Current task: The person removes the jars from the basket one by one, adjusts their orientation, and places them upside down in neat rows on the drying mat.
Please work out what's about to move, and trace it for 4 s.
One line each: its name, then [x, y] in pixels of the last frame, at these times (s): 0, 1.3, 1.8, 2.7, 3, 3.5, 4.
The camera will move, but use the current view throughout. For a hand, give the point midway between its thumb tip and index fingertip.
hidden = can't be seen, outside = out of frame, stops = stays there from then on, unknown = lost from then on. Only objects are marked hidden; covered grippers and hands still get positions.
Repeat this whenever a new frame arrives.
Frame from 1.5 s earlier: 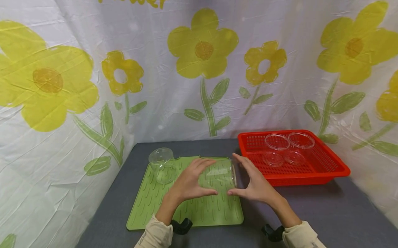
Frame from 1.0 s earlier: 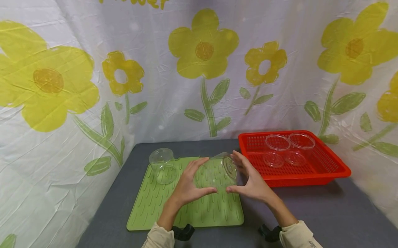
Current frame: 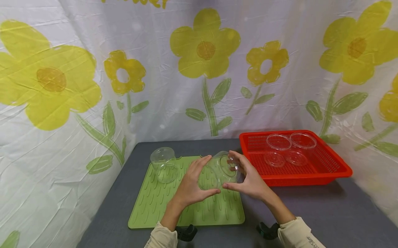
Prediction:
clear plastic jar: [221, 169] [216, 167] [215, 168] [213, 166] [208, 165] [196, 164] [195, 164]
left hand: [212, 173] [206, 170] [184, 169] [152, 187] stops
right hand: [223, 167] [217, 164] [216, 163] [213, 161] [208, 160] [196, 158] [195, 158]

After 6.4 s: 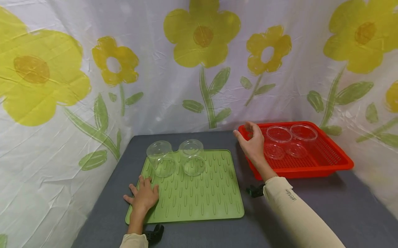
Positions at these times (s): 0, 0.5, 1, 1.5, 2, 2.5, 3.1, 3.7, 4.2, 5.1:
clear plastic jar: [277, 143] [277, 143] [277, 143] [277, 143] [277, 143] [276, 142] [277, 139] [270, 134] [265, 138] [263, 135]
right hand: [236, 127] [262, 121] [275, 123] [276, 132] [277, 132] [277, 134] [276, 130] [268, 125] [263, 128] [259, 125]

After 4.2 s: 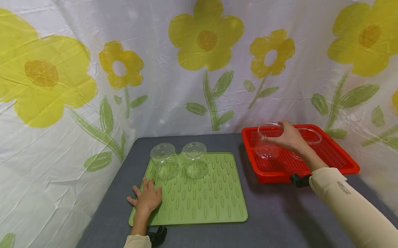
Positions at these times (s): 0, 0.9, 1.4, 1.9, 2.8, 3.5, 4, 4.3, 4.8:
clear plastic jar: [269, 141] [267, 138] [259, 136] [246, 141] [228, 162] [227, 163] [224, 158] stops
right hand: [266, 131] [263, 128] [255, 126] [243, 132] [224, 153] [226, 152] [229, 157] [226, 158] [227, 160]

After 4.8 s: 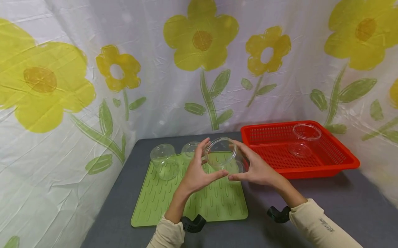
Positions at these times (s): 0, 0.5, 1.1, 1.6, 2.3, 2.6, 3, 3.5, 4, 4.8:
clear plastic jar: [224, 158] [225, 163] [226, 165] [225, 167] [224, 170] [224, 172] [225, 172] [225, 169] [225, 165] [223, 159]
left hand: [215, 153] [225, 155] [218, 156] [211, 156] [223, 170] [223, 175] [224, 174] [222, 170] [218, 166] [213, 162]
right hand: [224, 158] [223, 163] [226, 165] [227, 167] [224, 169] [225, 171] [226, 171] [226, 164] [231, 160] [227, 158]

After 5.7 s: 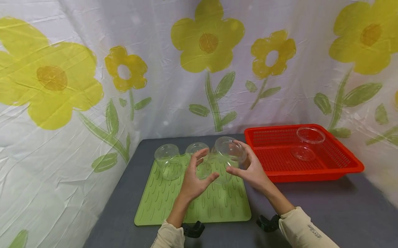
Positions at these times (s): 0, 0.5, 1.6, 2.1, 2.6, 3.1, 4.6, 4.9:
left hand: [209, 160] [156, 165] [150, 190] [151, 189] stops
right hand: [227, 154] [230, 151] [225, 153] [228, 147] [272, 119] [306, 120] [310, 132] [305, 131]

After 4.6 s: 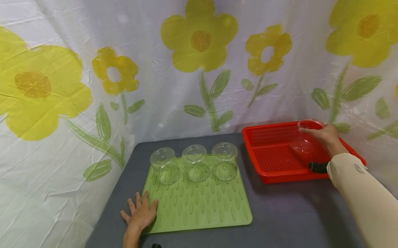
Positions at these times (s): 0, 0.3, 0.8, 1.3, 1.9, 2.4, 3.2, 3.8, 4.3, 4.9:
clear plastic jar: [307, 138] [303, 137] [290, 134] [266, 134] [233, 150] [227, 159] [218, 157] [218, 158] [219, 161] [219, 173]
left hand: [150, 195] [149, 193] [148, 170] [183, 152] [221, 151] [221, 155] [208, 151] [204, 153] [204, 155] [212, 161]
right hand: [309, 129] [304, 128] [285, 125] [265, 124] [234, 140] [226, 149] [225, 152] [220, 158] [221, 161] [219, 173]

